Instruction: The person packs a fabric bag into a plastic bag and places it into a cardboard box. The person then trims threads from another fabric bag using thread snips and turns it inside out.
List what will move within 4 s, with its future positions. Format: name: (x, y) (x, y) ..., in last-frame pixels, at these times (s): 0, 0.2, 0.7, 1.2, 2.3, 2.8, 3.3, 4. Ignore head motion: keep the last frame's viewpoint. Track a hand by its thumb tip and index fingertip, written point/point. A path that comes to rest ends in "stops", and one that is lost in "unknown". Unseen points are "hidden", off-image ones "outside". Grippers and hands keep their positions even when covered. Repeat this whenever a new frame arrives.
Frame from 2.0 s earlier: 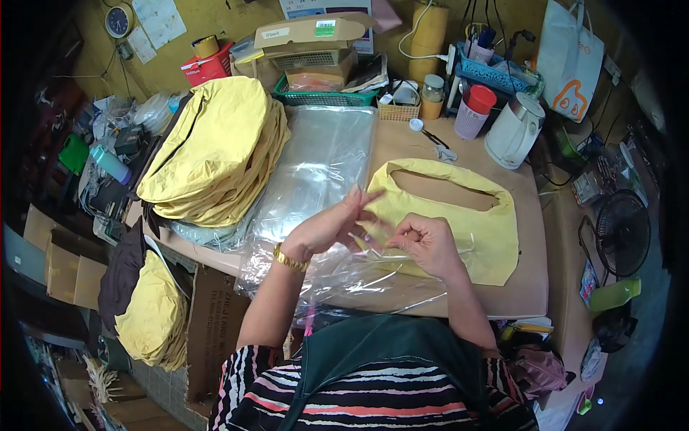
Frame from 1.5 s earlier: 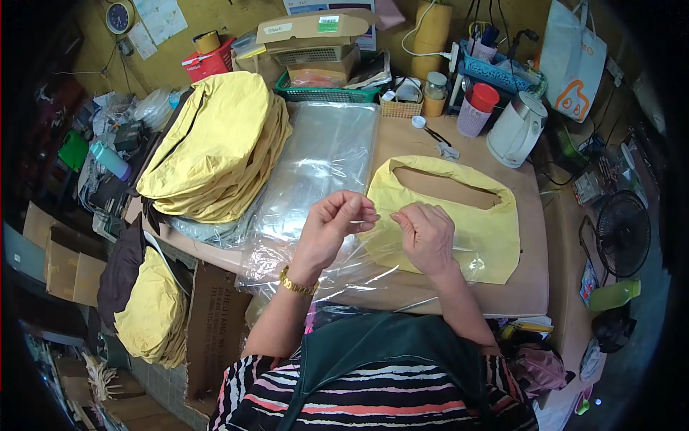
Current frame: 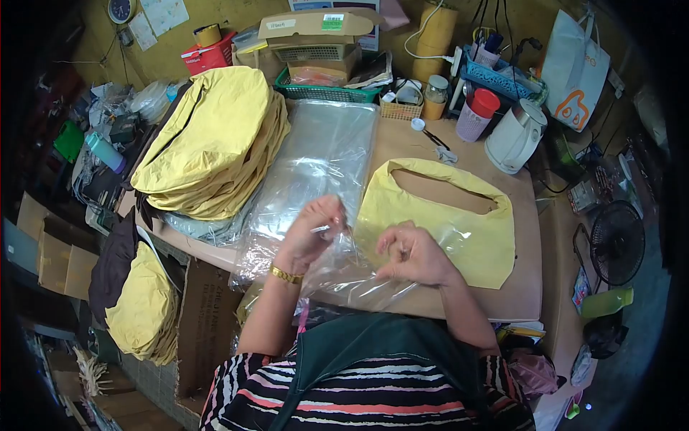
clear plastic bag: (361, 264) (339, 259) (404, 266) (375, 264) (412, 264) (376, 243) (365, 230) (413, 256)
left hand: (333, 199)/(337, 219) (285, 163)/(292, 178) (331, 263)/(332, 259) (295, 178)/(313, 176) (330, 260)/(334, 256) (292, 195)/(299, 197) (290, 180)/(295, 187) (313, 272)/(317, 262)
right hand: (382, 257)/(391, 252) (402, 308)/(404, 297) (534, 239)/(517, 240) (485, 265)/(481, 275) (513, 232)/(504, 244) (496, 243)/(475, 250) (446, 255)/(445, 265) (521, 264)/(503, 246)

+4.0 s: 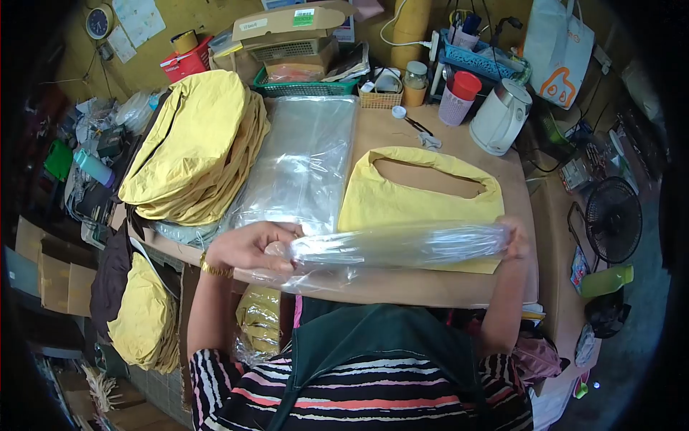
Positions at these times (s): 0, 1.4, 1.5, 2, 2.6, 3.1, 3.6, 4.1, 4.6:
yellow fabric shoulder bag: (424, 209) (433, 218) (437, 217) (383, 208) (333, 185) (350, 191) (378, 175) (415, 121) (400, 222)
clear plastic bag: (396, 246) (345, 181) (345, 182) (293, 205) (261, 160) (251, 163) (317, 145) (405, 146) (395, 217)
left hand: (293, 269)/(297, 259) (421, 245)/(396, 222) (423, 255)/(405, 213) (267, 269)/(272, 269) (227, 182)/(212, 167) (221, 176)/(214, 143) (337, 188)/(384, 136) (409, 282)/(452, 242) (415, 305)/(443, 251)
right hand: (513, 247)/(493, 230) (480, 268)/(474, 255) (482, 250)/(475, 239) (393, 200)/(364, 166) (332, 182)/(321, 179) (352, 182)/(353, 174) (395, 155)/(392, 152) (433, 123)/(429, 118) (403, 220)/(396, 194)

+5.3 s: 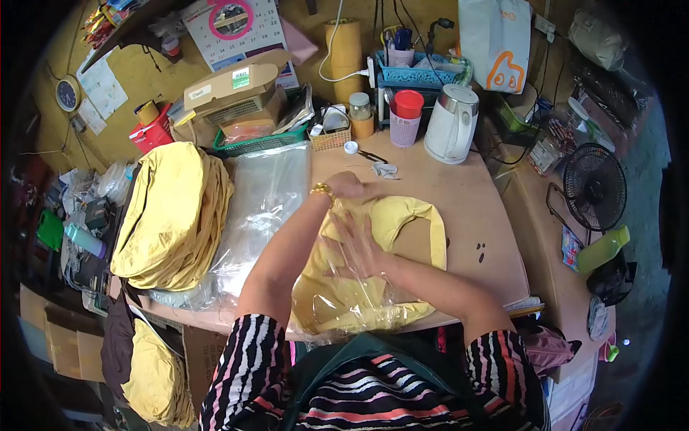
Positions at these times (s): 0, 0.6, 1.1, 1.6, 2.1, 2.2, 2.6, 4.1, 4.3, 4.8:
yellow fabric shoulder bag: (366, 269) (373, 274) (429, 237) (419, 224) (405, 250) (405, 251) (397, 258) (318, 237) (292, 260) (302, 244)
clear plastic bag: (350, 269) (378, 270) (436, 259) (422, 253) (417, 273) (417, 271) (413, 273) (349, 270) (324, 284) (345, 240)
left hand: (374, 184)/(357, 187) (477, 193)/(471, 187) (409, 285)/(386, 230) (385, 322)/(390, 303) (344, 284)/(352, 284) (350, 296)/(354, 297) (339, 270)/(342, 267) (248, 229)/(255, 225) (228, 273)/(240, 266) (256, 296)/(258, 288)
right hand: (330, 273)/(324, 233) (332, 279)/(319, 235) (403, 222)/(406, 197) (351, 225)/(359, 194) (345, 290)/(338, 252) (368, 269)/(365, 234) (392, 217)/(407, 190) (329, 252)/(322, 232) (343, 321)/(327, 303) (463, 269)/(415, 252)

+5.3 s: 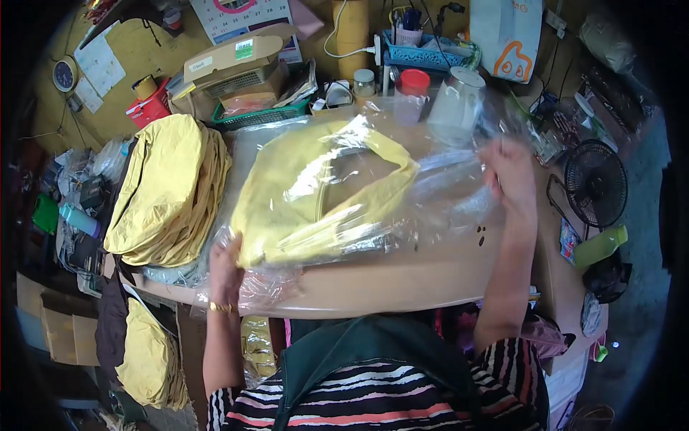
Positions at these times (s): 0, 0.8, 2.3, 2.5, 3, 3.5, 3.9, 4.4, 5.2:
yellow fabric shoulder bag: (310, 194) (318, 232) (300, 236) (304, 236) (303, 237) (295, 241) (297, 239) (288, 245) (288, 240)
clear plastic bag: (361, 185) (362, 228) (341, 234) (354, 233) (322, 228) (324, 233) (316, 219) (317, 230) (322, 253)
left hand: (242, 233)/(249, 231) (265, 199)/(241, 186) (289, 190)/(269, 169) (297, 196)/(275, 176) (329, 162)/(338, 152) (255, 172)/(259, 169) (220, 133)/(216, 136) (223, 151)/(207, 163) (378, 206)/(369, 150)
right hand: (482, 151)/(480, 162) (433, 170)/(467, 159) (441, 206)/(452, 191) (448, 196)/(447, 184) (428, 182)/(428, 168) (441, 202)/(441, 201) (460, 166)/(458, 169) (477, 184)/(479, 182) (353, 195)/(355, 191)

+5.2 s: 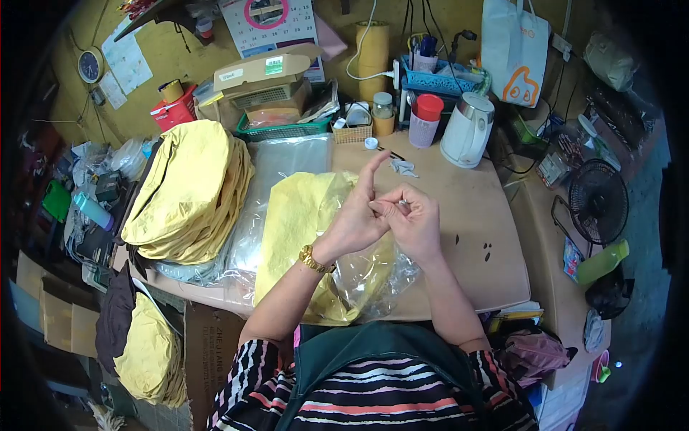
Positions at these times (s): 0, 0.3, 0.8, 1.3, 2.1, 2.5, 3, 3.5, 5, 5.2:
yellow fabric shoulder bag: (314, 239) (316, 240) (316, 244) (317, 242) (313, 240) (313, 240) (311, 240) (312, 240) (318, 238) (343, 178)
clear plastic bag: (344, 253) (343, 249) (333, 249) (335, 247) (337, 243) (325, 242) (325, 243) (327, 243) (343, 232) (322, 136)
left hand: (396, 213)/(390, 164) (368, 240)/(374, 242) (368, 227)/(378, 222) (373, 229)/(378, 225) (356, 243)/(349, 243) (374, 237)/(374, 223) (375, 235)/(374, 228) (377, 241)/(376, 234) (408, 169)/(400, 150) (309, 30)/(318, 30)
right hand: (375, 202)/(377, 199) (399, 192)/(402, 194) (385, 200)/(379, 185) (395, 198)/(368, 187) (413, 196)/(407, 186) (379, 216)/(373, 218) (383, 225)/(382, 221) (387, 228)/(395, 235) (434, 197)/(432, 192) (417, 229)/(383, 229)

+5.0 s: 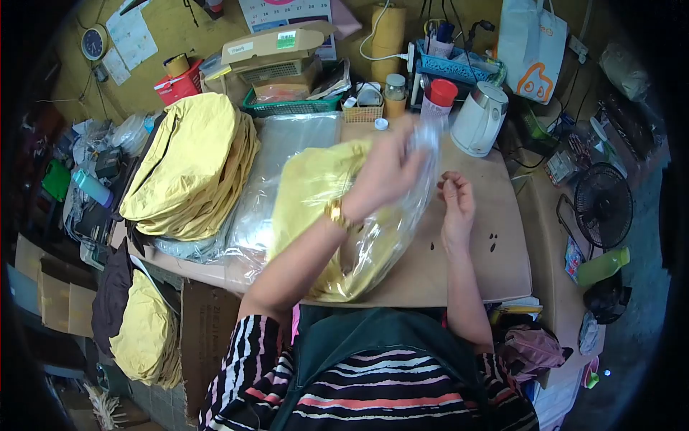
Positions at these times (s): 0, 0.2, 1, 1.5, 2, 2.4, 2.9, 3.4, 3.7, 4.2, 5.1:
yellow fabric shoulder bag: (328, 215) (365, 150) (406, 213) (408, 215) (406, 215) (406, 215) (406, 221) (397, 216) (398, 217) (252, 183) (250, 331)
clear plastic bag: (355, 210) (346, 105) (359, 215) (348, 216) (343, 221) (347, 220) (356, 225) (347, 220) (339, 223) (224, 230) (245, 347)
left hand: (426, 149)/(418, 130) outside (294, 168)/(297, 178) (321, 190)/(325, 189) (293, 220)/(285, 211) (286, 220)/(283, 214) (372, 220)/(362, 185) (315, 210)/(306, 190) (281, 217)/(256, 196) (171, 298)/(146, 285) (266, 385)/(258, 400)
right hand: (448, 181)/(446, 176) (428, 213)/(392, 211) (405, 194)/(415, 173) (407, 194)/(418, 174) (409, 191)/(421, 174) (409, 191)/(422, 173) (382, 179)/(387, 160) (378, 181)/(386, 163) (439, 189)/(448, 167) (363, 180)/(355, 174) (266, 333)/(263, 329)

